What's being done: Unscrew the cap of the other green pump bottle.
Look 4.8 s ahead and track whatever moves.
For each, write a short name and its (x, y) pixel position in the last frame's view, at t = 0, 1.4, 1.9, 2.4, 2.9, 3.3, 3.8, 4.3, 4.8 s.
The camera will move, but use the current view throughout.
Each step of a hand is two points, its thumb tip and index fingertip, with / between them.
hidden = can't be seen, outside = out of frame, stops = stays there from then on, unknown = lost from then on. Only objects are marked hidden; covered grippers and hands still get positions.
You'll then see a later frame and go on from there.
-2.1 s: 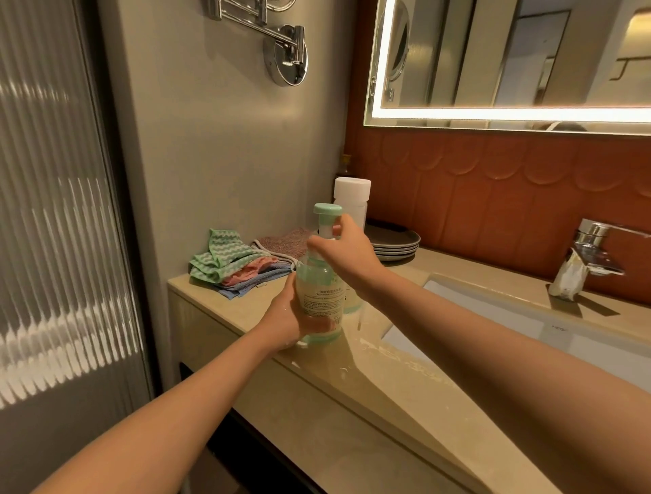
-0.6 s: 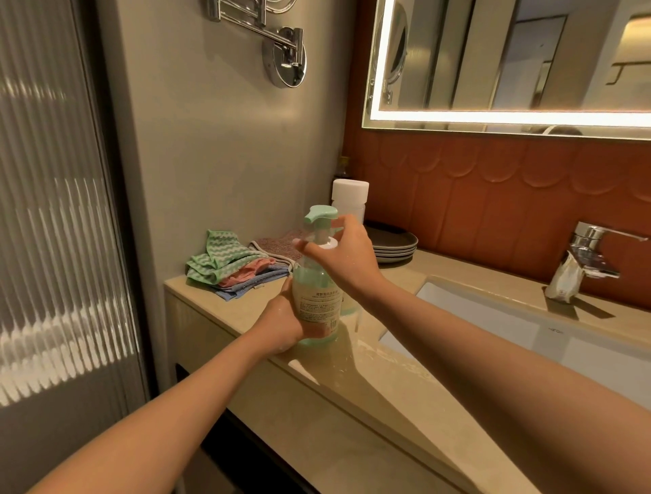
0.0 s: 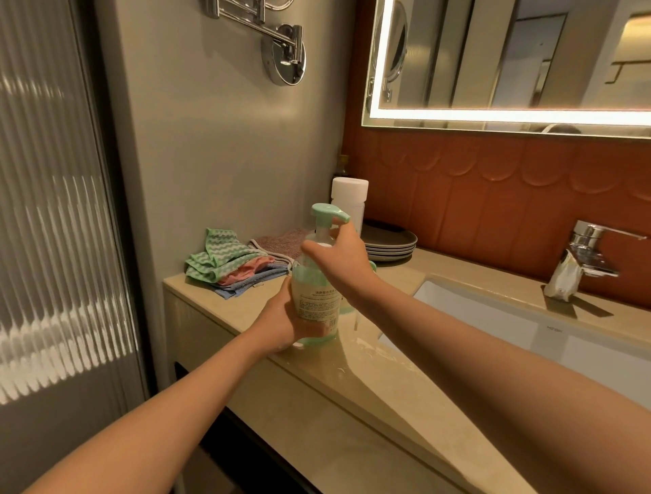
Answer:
green soap bottle: (315, 298) (315, 300) (316, 299) (316, 299) (315, 299) (316, 299) (316, 299) (313, 290) (297, 275)
green and white pump cap: (322, 229) (322, 230) (320, 230) (322, 231) (323, 231) (323, 231) (323, 230) (405, 186) (389, 286)
left hand: (331, 330)/(309, 273) (334, 333)/(311, 277) (331, 331)/(311, 281) (331, 332)/(312, 282) (333, 332)/(311, 278) (330, 333)/(312, 280) (331, 331)/(313, 281) (327, 325)/(311, 281) (316, 304)/(288, 268)
right hand: (303, 243)/(320, 219) (300, 246)/(330, 221) (301, 249)/(325, 226) (303, 247)/(324, 220) (296, 245)/(324, 217) (292, 247)/(321, 223) (298, 251)/(322, 226) (377, 186)/(385, 189) (368, 284)/(378, 293)

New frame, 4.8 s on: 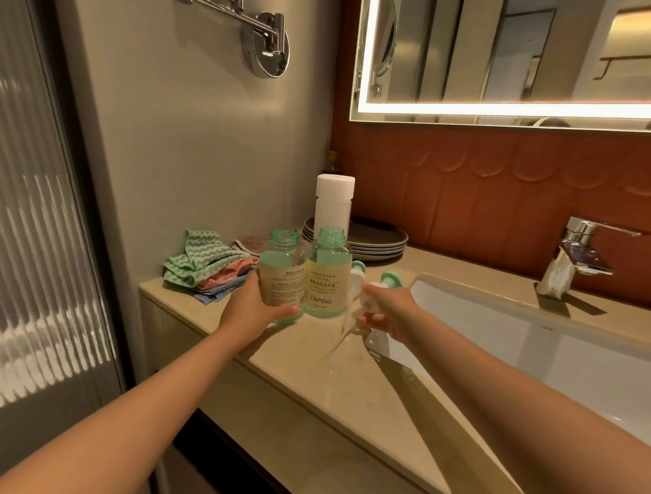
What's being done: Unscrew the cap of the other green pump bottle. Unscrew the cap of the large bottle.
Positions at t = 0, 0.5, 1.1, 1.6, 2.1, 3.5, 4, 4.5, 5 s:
green soap bottle: (283, 277) (258, 266) stops
green and white pump cap: (378, 288) (356, 284) (357, 290) (351, 293) stops
large clear bottle with yellowish liquid: (332, 230) (332, 230) (332, 230) (332, 230) (333, 234) (379, 296) (376, 383) (369, 362) (373, 354)
white square cap: (335, 186) (335, 186) (335, 186) (335, 186) (338, 186) (390, 189) (407, 239) (402, 239) (401, 238)
left hand: (301, 308)/(272, 270) (268, 275)/(255, 243) (342, 256)/(332, 230) (320, 258)/(322, 253) (312, 256)/(313, 250) (340, 317)/(322, 287) (359, 379)/(346, 329) (424, 355)/(375, 270) (426, 332)/(385, 264)
right hand: (356, 286)/(367, 295) (334, 283)/(343, 293) (364, 260)/(369, 278) (321, 217)/(358, 201) (319, 229)/(344, 212) (352, 243)/(382, 220) (364, 300)/(404, 265) (386, 202)/(443, 174) (361, 213)/(369, 202)

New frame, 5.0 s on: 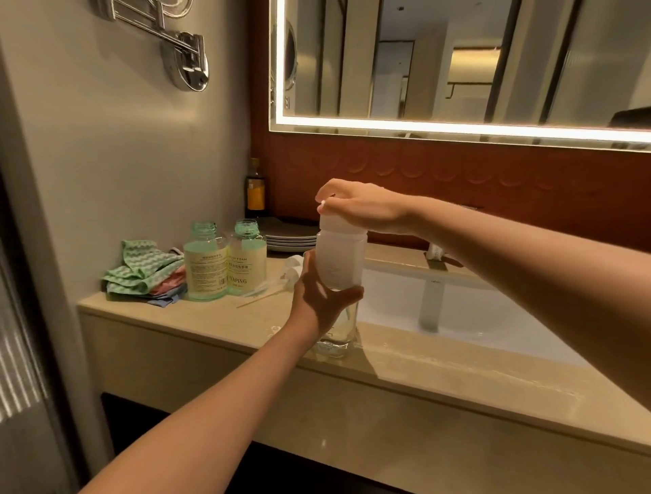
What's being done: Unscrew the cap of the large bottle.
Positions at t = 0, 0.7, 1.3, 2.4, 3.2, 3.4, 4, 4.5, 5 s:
white square cap: (343, 215) (342, 215) (342, 215) (341, 215) (343, 215) (341, 215) (341, 214) (341, 214) (358, 182)
right hand: (311, 202)/(312, 196) (296, 184)/(328, 201) (301, 194)/(332, 209) (313, 201)/(310, 201) (302, 192)/(338, 208) (309, 189)/(315, 195) (294, 196)/(326, 178) (291, 198)/(327, 180) (333, 176)/(346, 165)

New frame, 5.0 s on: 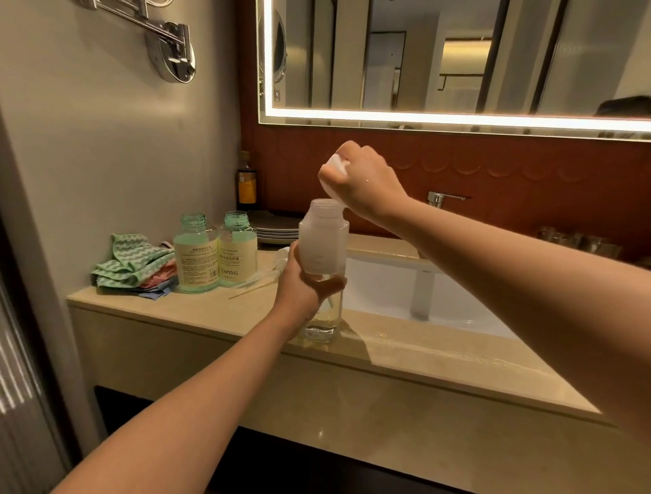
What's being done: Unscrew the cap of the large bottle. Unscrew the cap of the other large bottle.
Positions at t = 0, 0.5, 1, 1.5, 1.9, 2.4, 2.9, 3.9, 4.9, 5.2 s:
large clear bottle with yellowish liquid: (322, 274) (276, 258) stops
white square cap: (344, 171) (340, 298) (336, 320) stops
large clear bottle with pinkish liquid: hidden hidden hidden outside outside outside outside (552, 301) (532, 306) (532, 305)
white square cap: hidden hidden hidden outside outside outside outside (572, 220) (553, 223) (549, 222)
left hand: (345, 276)/(315, 238) (306, 263)/(263, 230) (275, 247)/(240, 232) (516, 250)/(493, 238) outside/(638, 235) outside outside (588, 291)/(558, 254) (569, 293)/(535, 257) (568, 294)/(536, 256)
right hand: (319, 165)/(333, 154) (322, 304)/(324, 278) (329, 303)/(337, 275) (578, 253)/(579, 244) outside outside outside (541, 222)/(565, 199) (532, 204)/(522, 197) (507, 212)/(527, 194)

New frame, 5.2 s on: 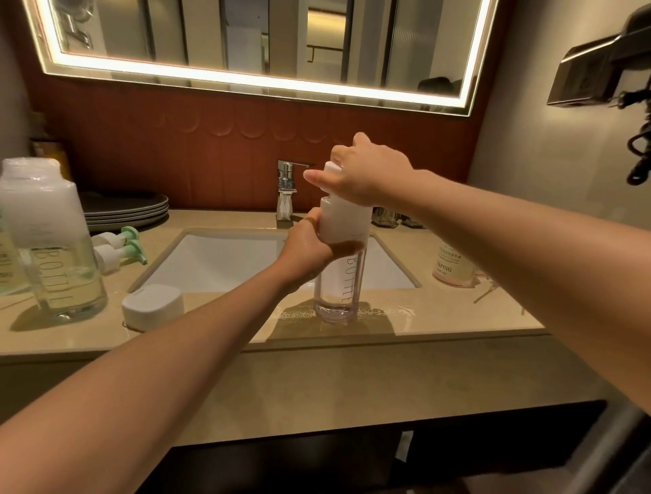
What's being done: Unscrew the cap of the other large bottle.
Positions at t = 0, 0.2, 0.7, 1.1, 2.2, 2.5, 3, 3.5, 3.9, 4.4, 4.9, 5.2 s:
right hand: (304, 170)/(330, 154) (307, 170)/(321, 156) (309, 169)/(318, 158) (316, 171)/(319, 161) (316, 162)/(316, 167) (307, 162)/(343, 159) (300, 165)/(336, 159) (295, 168)/(340, 167) (295, 171)/(320, 147) (291, 158)/(307, 147) (302, 163)/(313, 152) (310, 169)/(331, 166)

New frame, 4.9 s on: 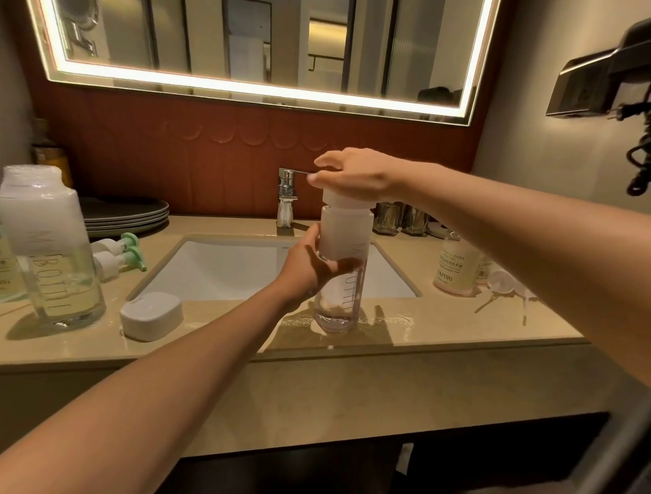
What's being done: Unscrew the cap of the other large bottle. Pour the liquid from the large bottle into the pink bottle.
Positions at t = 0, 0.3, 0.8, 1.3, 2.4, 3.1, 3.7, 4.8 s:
large clear bottle with pinkish liquid: (341, 268) (341, 268) (341, 268) (342, 268) (346, 262) (366, 254) (366, 254) (317, 237)
white square cap: (347, 190) (346, 190) (348, 190) (348, 190) (434, 283) (447, 302) stops
pink soap bottle: (459, 264) (459, 264) (459, 264) (459, 264) (459, 264) (462, 253) (453, 248) (387, 269)
left hand: (361, 258)/(338, 221) (359, 258)/(339, 220) (359, 258)/(339, 222) (358, 261)/(339, 222) (362, 293)/(340, 252) (380, 286)/(361, 250) (381, 286)/(361, 249) (314, 273)/(300, 229)
right hand: (304, 173)/(314, 162) (312, 178)/(333, 175) (311, 178)/(335, 175) (307, 172)/(339, 163) (413, 279)/(428, 264) (438, 240)/(485, 232) (427, 234)/(477, 221) (355, 258)/(384, 233)

